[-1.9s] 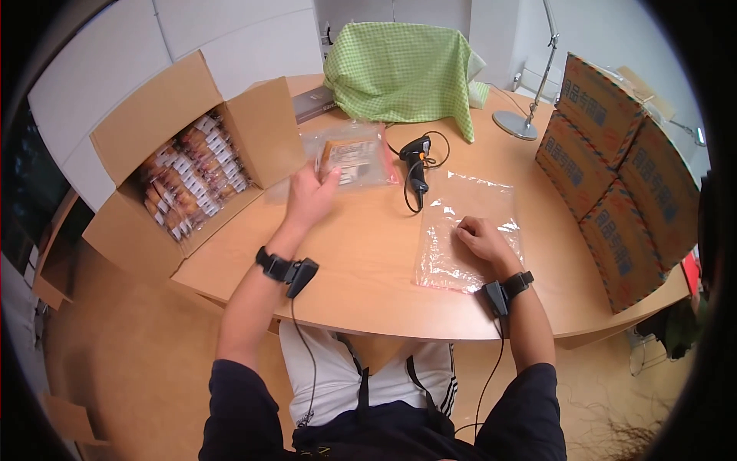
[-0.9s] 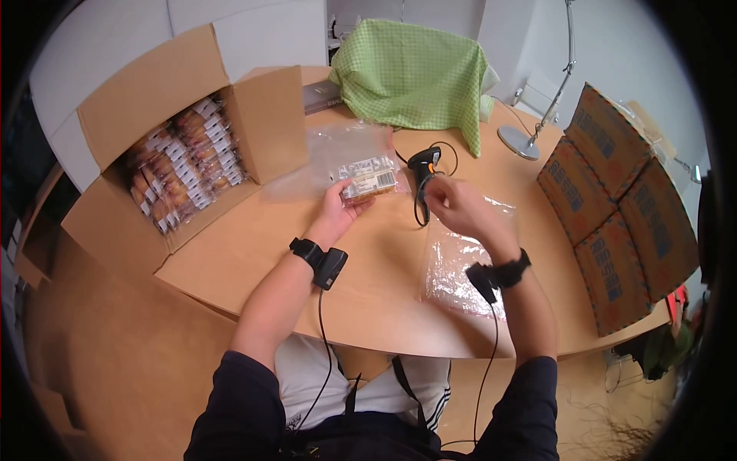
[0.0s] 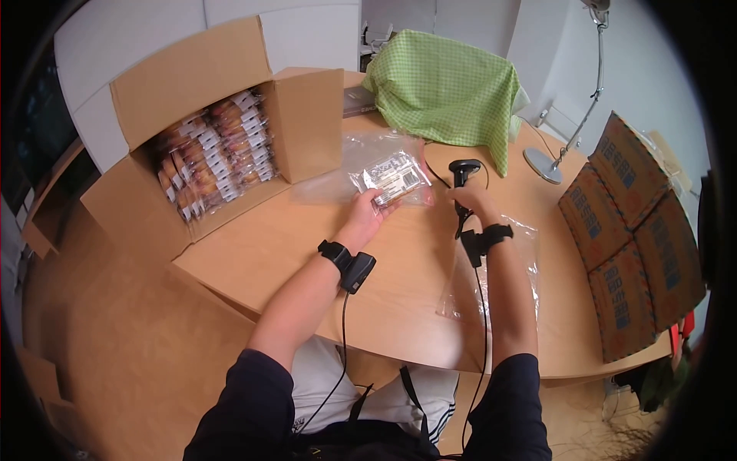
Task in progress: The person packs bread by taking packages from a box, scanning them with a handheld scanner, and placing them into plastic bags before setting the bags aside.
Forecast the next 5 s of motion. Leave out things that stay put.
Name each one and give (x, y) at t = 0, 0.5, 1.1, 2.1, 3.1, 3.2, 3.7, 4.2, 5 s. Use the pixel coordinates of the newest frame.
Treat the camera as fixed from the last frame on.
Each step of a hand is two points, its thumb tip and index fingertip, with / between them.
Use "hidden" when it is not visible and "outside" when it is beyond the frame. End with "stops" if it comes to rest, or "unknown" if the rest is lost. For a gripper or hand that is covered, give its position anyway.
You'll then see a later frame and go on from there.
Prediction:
wrapped toast bread package: (391, 181) (390, 180) (385, 178) (385, 181) (376, 179) (375, 178) (393, 182) (428, 208) (510, 319)
black handheld barcode scanner: (463, 182) (508, 149) (446, 183) (444, 181) (417, 163) (412, 163) (404, 172) stops
left hand: (380, 189)/(386, 182) (379, 189)/(387, 183) (378, 190)/(386, 182) (378, 190)/(387, 184) (356, 186)/(363, 181) (355, 185)/(363, 181) (366, 186)/(376, 182) (407, 206)/(416, 200) (421, 228)/(434, 238)
right hand: (451, 193)/(459, 189) (497, 161)/(497, 151) (444, 201)/(449, 203) (444, 200)/(449, 202) (425, 181)/(421, 162) (419, 186)/(417, 164) (426, 181)/(420, 160) (446, 212)/(445, 201) (517, 347)/(520, 342)

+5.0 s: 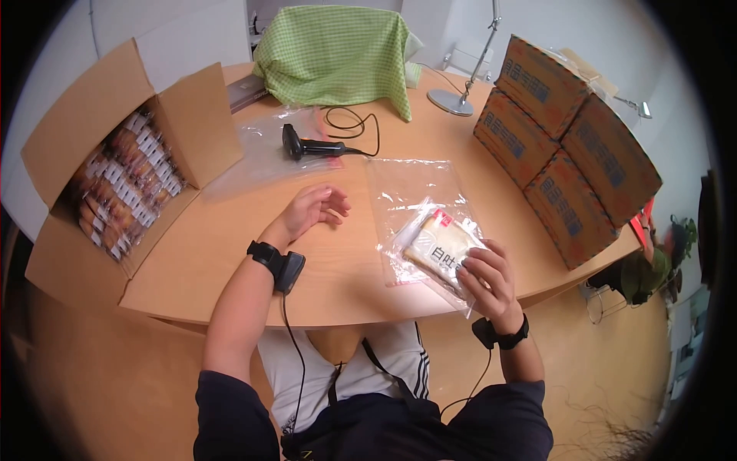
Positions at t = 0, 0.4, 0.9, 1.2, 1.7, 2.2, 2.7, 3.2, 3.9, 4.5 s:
wrapped toast bread package: (442, 251) (385, 292) (394, 227) (443, 266) (474, 306) (463, 303) (459, 301) (439, 272) (401, 202) (384, 182)
left hand: (327, 190)/(344, 196) (365, 243)/(377, 248) (383, 238)/(394, 220) (420, 254)/(412, 266) (425, 273)/(427, 255) (413, 256)/(419, 247) (411, 256)/(419, 244) (425, 245)/(422, 246) (431, 230)/(432, 209) (433, 224)/(430, 199)
right hand: (461, 277)/(460, 271) (421, 294)/(417, 287) (417, 266)/(409, 245) (460, 281)/(460, 256) (488, 321)/(486, 299) (478, 316)/(475, 293) (474, 311)/(472, 290) (459, 282)/(456, 260) (415, 248)/(413, 218) (407, 221)/(403, 208)

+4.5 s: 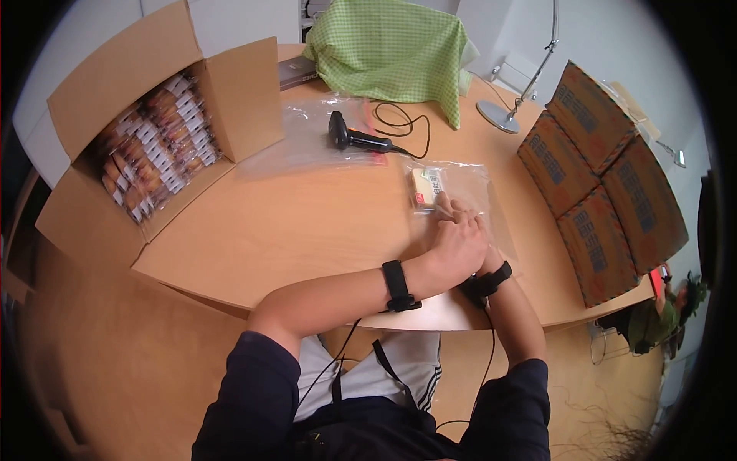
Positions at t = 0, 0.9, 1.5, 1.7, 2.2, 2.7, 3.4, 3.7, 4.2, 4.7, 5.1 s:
wrapped toast bread package: hidden hidden hidden hidden hidden hidden hidden (133, 124) (290, 123) (336, 134) (321, 143)
clear plastic zip bag: (455, 214) (461, 229) (452, 236) (469, 236) stops
left hand: (471, 240)/(473, 214) (459, 234)/(444, 212) (426, 224)/(420, 209) (331, 165)/(328, 155) (138, 148)/(126, 129) (127, 141)/(121, 139) (134, 147)/(129, 145) (134, 157)/(127, 151) (271, 152)/(270, 147) (319, 148)/(302, 130) (309, 156)/(311, 148)
right hand: (444, 231)/(442, 218) (468, 301)/(468, 284) (446, 196)/(448, 212) (445, 196)/(445, 213) (427, 224)/(431, 236) (429, 224)/(434, 238) (423, 235)/(432, 239) (421, 238)/(430, 242) (421, 232)/(432, 237) (416, 238)/(425, 241) (408, 243)/(415, 243)

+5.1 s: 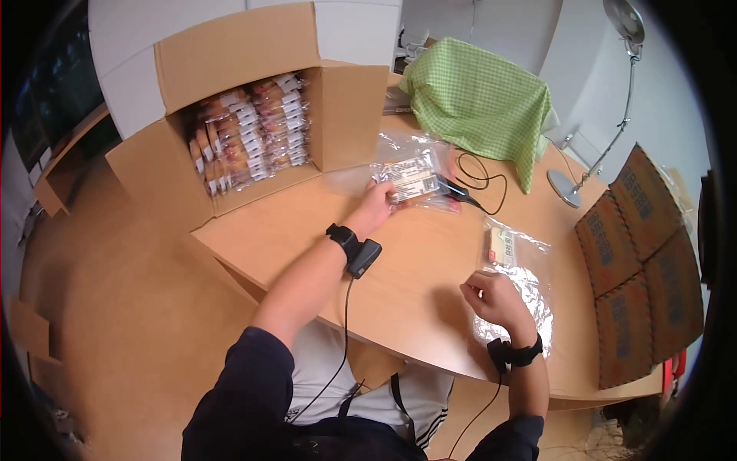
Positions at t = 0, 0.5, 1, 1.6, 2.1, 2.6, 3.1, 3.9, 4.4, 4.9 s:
wrapped toast bread package: (409, 177) (401, 173) (385, 168) (379, 165) (380, 165) (379, 164) (383, 168) (388, 168) (391, 169) (416, 184)
black handheld barcode scanner: (451, 189) (439, 187) (422, 172) (445, 154) (436, 168) (437, 168) (442, 178) (435, 186) (432, 191) (438, 195)
left hand: (395, 187)/(398, 179) (386, 185)/(386, 172) (377, 182)/(379, 172) (373, 178)/(377, 167) (373, 179)/(378, 167) (374, 178)/(378, 168) (368, 179)/(375, 171) (372, 177)/(379, 171) (374, 177)/(383, 170) (388, 185)/(401, 178)
right hand: (467, 289)/(473, 291) (453, 202)/(453, 181) (438, 190)/(436, 164) (447, 171)/(451, 157) (440, 186)/(462, 147) (439, 186)/(445, 182) (442, 194)/(461, 154) (436, 204)/(444, 187) (438, 212)/(443, 193) (437, 196)/(440, 172)

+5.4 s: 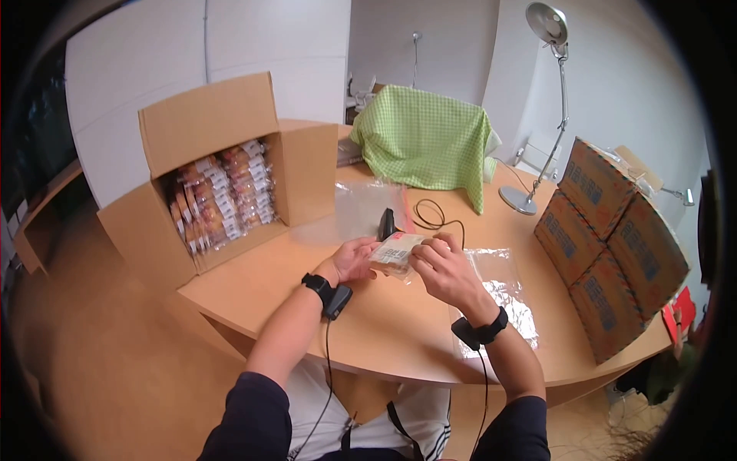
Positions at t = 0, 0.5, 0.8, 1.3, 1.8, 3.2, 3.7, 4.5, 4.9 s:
wrapped toast bread package: (397, 252) (411, 263) (420, 274) (457, 290) (531, 370) (507, 290) (500, 283) (496, 269) (491, 268)
clear plastic zip bag: (497, 301) (497, 301) (497, 301) (497, 301) (491, 304) (488, 294) (488, 294) (486, 289) (483, 290)
left hand: (370, 235)/(393, 249) (390, 259)/(401, 253) (397, 272)/(411, 271) (430, 296)/(427, 307) (480, 342)/(492, 322) (500, 325)/(499, 321) (503, 327)/(502, 320) (504, 318)/(504, 312) (503, 312)/(500, 298)
right hand: (425, 266)/(416, 258) (439, 278)/(437, 262) (440, 283)/(435, 281) (465, 307)/(465, 294) (550, 372)/(544, 361) (522, 308)/(518, 301) (495, 311)/(498, 294) (486, 299)/(489, 283) (487, 300)/(488, 289)

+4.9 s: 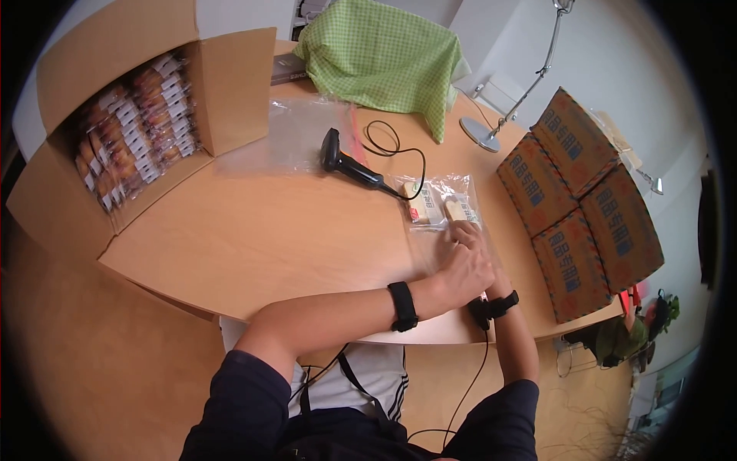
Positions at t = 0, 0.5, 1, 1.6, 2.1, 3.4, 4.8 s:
clear plastic zip bag: (447, 234) (448, 235) (448, 234) (449, 246) (450, 246) (439, 260) (434, 257)
left hand: (472, 265)/(470, 249) (475, 269)/(472, 264) (483, 273)/(477, 249) (455, 255)/(453, 221) (449, 251)/(442, 219) (437, 247)/(434, 214) (290, 181)/(291, 156)
right hand: (452, 248)/(454, 234) (457, 237)/(458, 219) (453, 254)/(455, 228) (489, 255)/(492, 240) (486, 274)/(495, 256) (476, 231)/(478, 216) (477, 229)/(480, 212)

